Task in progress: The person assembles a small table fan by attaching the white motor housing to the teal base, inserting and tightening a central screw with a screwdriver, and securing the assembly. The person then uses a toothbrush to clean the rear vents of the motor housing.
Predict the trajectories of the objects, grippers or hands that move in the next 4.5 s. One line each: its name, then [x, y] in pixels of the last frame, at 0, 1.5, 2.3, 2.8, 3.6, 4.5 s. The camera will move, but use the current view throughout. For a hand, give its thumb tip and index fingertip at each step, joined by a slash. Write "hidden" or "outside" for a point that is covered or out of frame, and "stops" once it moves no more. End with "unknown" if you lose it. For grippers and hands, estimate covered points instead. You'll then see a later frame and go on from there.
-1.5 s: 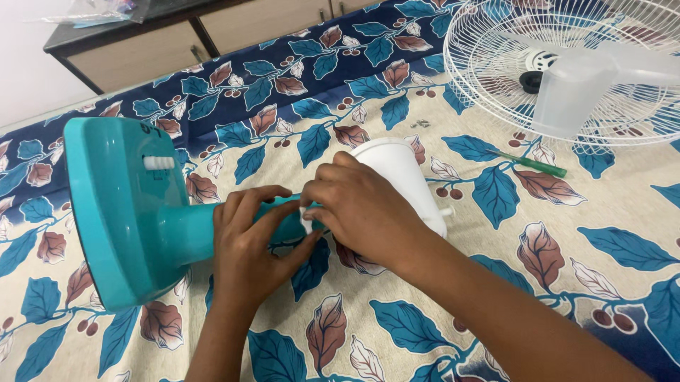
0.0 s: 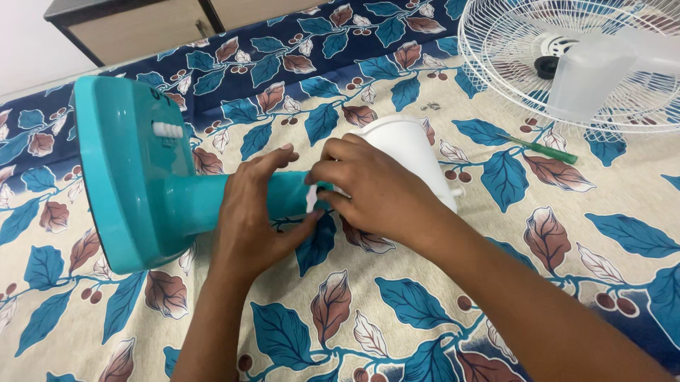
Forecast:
teal table fan body with white motor housing: [207, 202] [207, 202] [181, 205] [176, 214] [180, 213] [183, 208]
small white wing knob: [311, 198] [308, 194] [305, 193] [305, 183] [308, 185] [317, 184]
left hand: [310, 209]/[287, 155] [302, 202]/[289, 146] [278, 216]/[284, 160] [287, 220]/[279, 174] [289, 224]/[281, 174] [292, 222]/[284, 172]
right hand: [326, 198]/[313, 183] [338, 196]/[330, 188] [329, 196]/[313, 183] [313, 196]/[293, 177] [314, 202]/[308, 178] [320, 188]/[301, 173]

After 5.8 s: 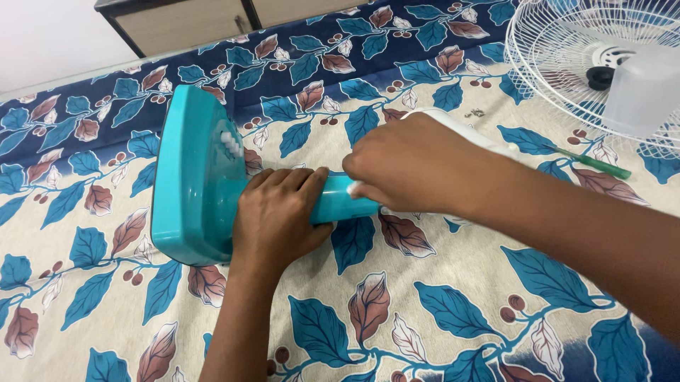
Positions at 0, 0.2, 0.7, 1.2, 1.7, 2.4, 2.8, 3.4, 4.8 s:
teal table fan body with white motor housing: [225, 202] [225, 203] [225, 204] [224, 203] [225, 203] [223, 203] [225, 203] [225, 203] [242, 218]
small white wing knob: [354, 190] [357, 189] [357, 191] [351, 188] [362, 188] [353, 187] [357, 186] [354, 180] [361, 215]
left hand: [326, 222]/[324, 171] [326, 220]/[325, 170] [326, 222]/[324, 171] [325, 223]/[325, 172] [326, 223]/[326, 171] [325, 222]/[323, 171] [325, 224]/[324, 172] [325, 219]/[323, 167] [348, 224]/[346, 190]
right hand: [354, 202]/[367, 179] [352, 191]/[379, 167] [347, 187]/[374, 175] [349, 185]/[382, 173] [361, 208]/[350, 188] [345, 183]/[382, 166] [355, 210]/[348, 188] [348, 198]/[383, 181] [342, 178]/[346, 187]

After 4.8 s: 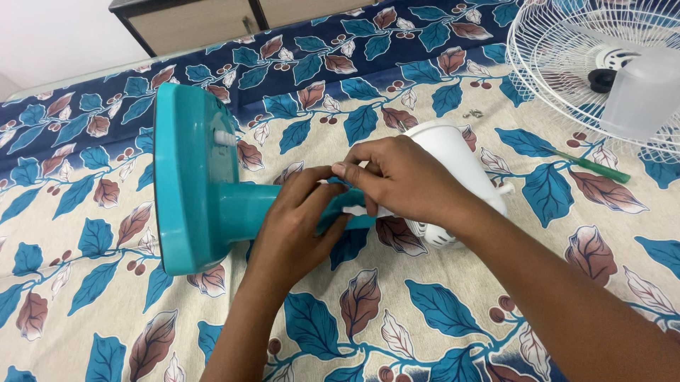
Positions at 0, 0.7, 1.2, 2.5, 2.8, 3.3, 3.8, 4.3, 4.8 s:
left hand: [346, 219]/[344, 186] [345, 221]/[336, 191] [353, 226]/[340, 185] [361, 215]/[348, 156] [351, 203]/[344, 153] [357, 220]/[349, 155] [357, 226]/[350, 157] [350, 217]/[352, 155] [353, 220]/[336, 158]
right hand: [340, 174]/[345, 183] [368, 221]/[379, 209] [382, 207]/[366, 191] [396, 201]/[377, 197] [391, 209]/[386, 215] [387, 208]/[379, 201] [384, 219]/[377, 215] [386, 209]/[388, 203] [381, 209]/[368, 196]

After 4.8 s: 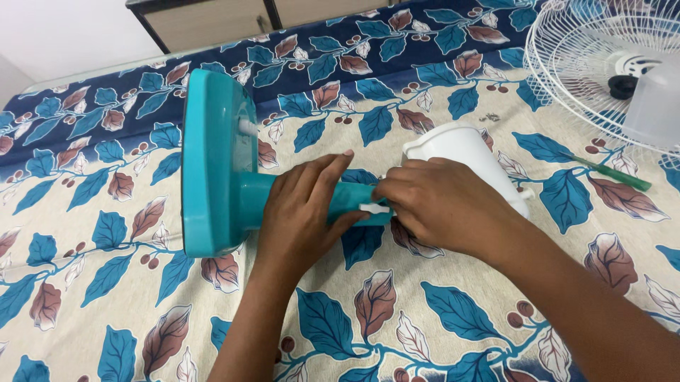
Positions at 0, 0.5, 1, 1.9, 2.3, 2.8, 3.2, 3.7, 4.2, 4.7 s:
teal table fan body with white motor housing: [253, 199] [251, 200] [247, 201] [263, 198] [253, 176] [277, 98] [278, 39] [264, 88] [263, 140] [356, 130]
small white wing knob: [374, 209] hidden hidden [353, 194] [353, 194] [353, 194] [353, 194] hidden hidden hidden
left hand: [364, 220]/[350, 157] [332, 226]/[344, 176] [330, 227]/[341, 174] [342, 193]/[342, 179] [333, 200]/[342, 169] [360, 157]/[357, 124] [377, 123]/[378, 71] [353, 104]/[361, 64] [370, 66]/[348, 2] [385, 78]/[375, 32]
right hand: [393, 210]/[380, 196] [389, 205]/[363, 197] [380, 199]/[378, 194] [526, 82]/[474, 103] [503, 116]/[454, 119] [532, 127]/[488, 118] [564, 135]/[504, 111] [478, 158]/[467, 110] [525, 37]/outside outside

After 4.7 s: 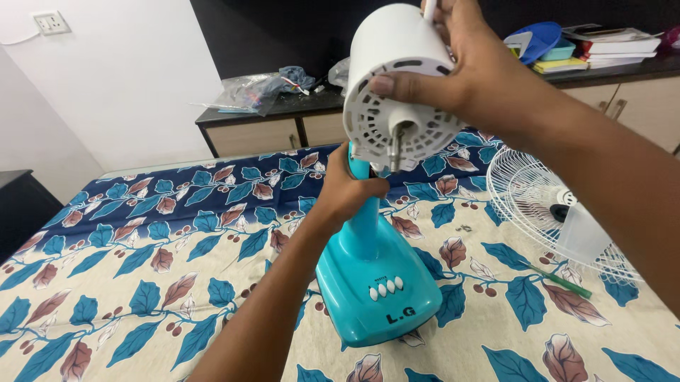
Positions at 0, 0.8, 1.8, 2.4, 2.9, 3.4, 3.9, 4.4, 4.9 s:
teal table fan body with white motor housing: [361, 223] [383, 236] [365, 234] [359, 227] [351, 217] [354, 216] [356, 216] [359, 212] [354, 204]
left hand: [386, 188]/[381, 159] [388, 191]/[364, 168] [377, 195]/[366, 161] [375, 203]/[346, 166] [385, 177]/[292, 110] [369, 169]/[278, 112] [368, 169]/[277, 114] [367, 165]/[275, 110] [347, 156]/[254, 110]
right hand: [386, 95]/outside [359, 107]/[389, 44] [383, 83]/[403, 29] [314, 127]/[376, 44] [424, 111]/[414, 111] [364, 186]/[362, 183] [361, 196]/[359, 162] [374, 185]/[369, 177] [366, 187]/[361, 175]

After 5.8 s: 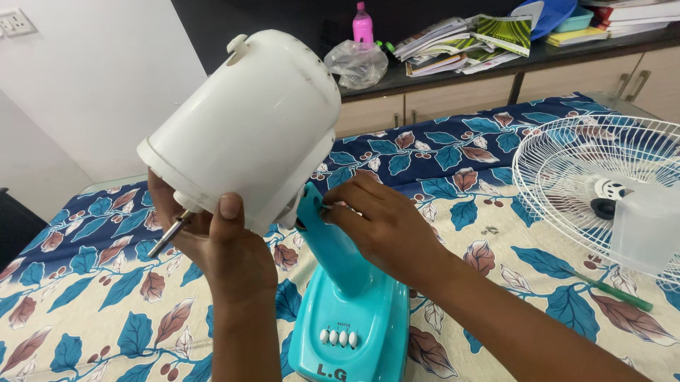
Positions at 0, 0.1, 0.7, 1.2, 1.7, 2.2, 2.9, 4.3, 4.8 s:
teal table fan body with white motor housing: [335, 253] [337, 253] [337, 250] [358, 266] [355, 264] [342, 279] [336, 259] [360, 262] [361, 265]
small white wing knob: [327, 208] [331, 216] [337, 208] [337, 208] hidden hidden hidden [368, 201] [366, 200]
green-handled screwdriver: [615, 292] [615, 292] [599, 288] [518, 268] [372, 269] [365, 287] hidden hidden hidden
left hand: [238, 198]/[169, 149] [246, 197]/[166, 151] [254, 192]/[168, 146] [352, 217]/[217, 158] [331, 280]/[242, 138] [350, 291]/[311, 148] [373, 215]/[331, 167] [376, 199]/[289, 77] [378, 202]/[298, 88]
right hand: [335, 222]/[327, 213] [338, 226]/[329, 213] [582, 282]/[584, 272] [519, 278]/[515, 268] [317, 298]/[412, 103] [349, 285]/[428, 147] [340, 129]/[361, 64] [382, 216]/[377, 197] [371, 194]/[368, 195]

